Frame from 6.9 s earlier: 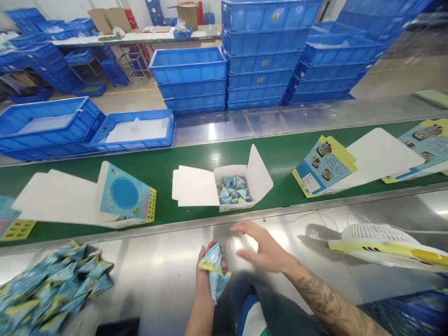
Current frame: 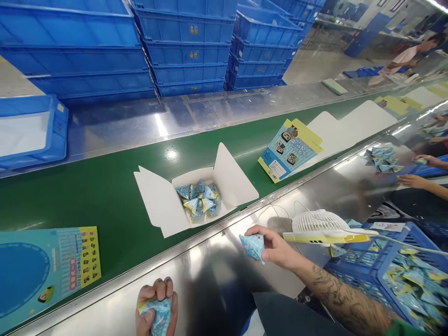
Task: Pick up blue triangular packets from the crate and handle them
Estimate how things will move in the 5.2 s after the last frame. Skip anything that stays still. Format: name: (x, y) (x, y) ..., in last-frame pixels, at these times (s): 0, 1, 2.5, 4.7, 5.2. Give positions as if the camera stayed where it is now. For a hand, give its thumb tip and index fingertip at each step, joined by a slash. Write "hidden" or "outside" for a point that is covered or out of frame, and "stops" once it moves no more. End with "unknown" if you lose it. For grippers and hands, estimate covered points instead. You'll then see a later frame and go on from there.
blue triangular packet: (157, 315) (195, 304) (198, 290) hidden hidden
blue triangular packet: (253, 246) (249, 262) (247, 240) hidden hidden
left hand: (158, 311)/(160, 296) (189, 293)/(189, 286) (193, 281)/(192, 278) (413, 282)/(385, 270) (400, 299)/(373, 286)
right hand: (258, 268)/(243, 243) (255, 287)/(241, 256) (253, 261)/(239, 237) unknown

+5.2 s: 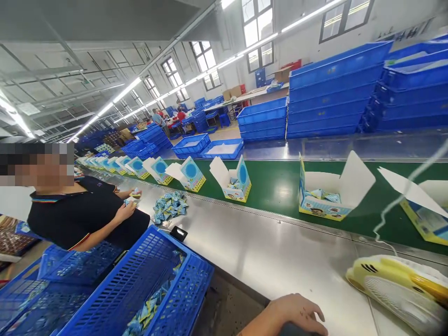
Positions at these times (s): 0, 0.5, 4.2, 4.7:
left hand: outside/(323, 327) (289, 246)/(295, 243) outside outside

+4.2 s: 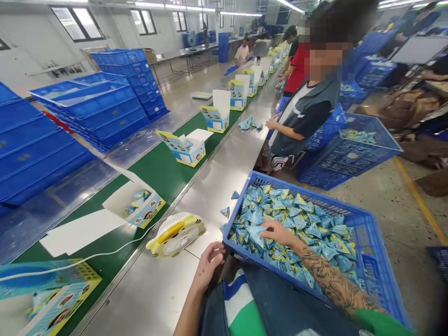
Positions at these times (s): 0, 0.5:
left hand: (220, 252)/(221, 244) (178, 270)/(179, 259)

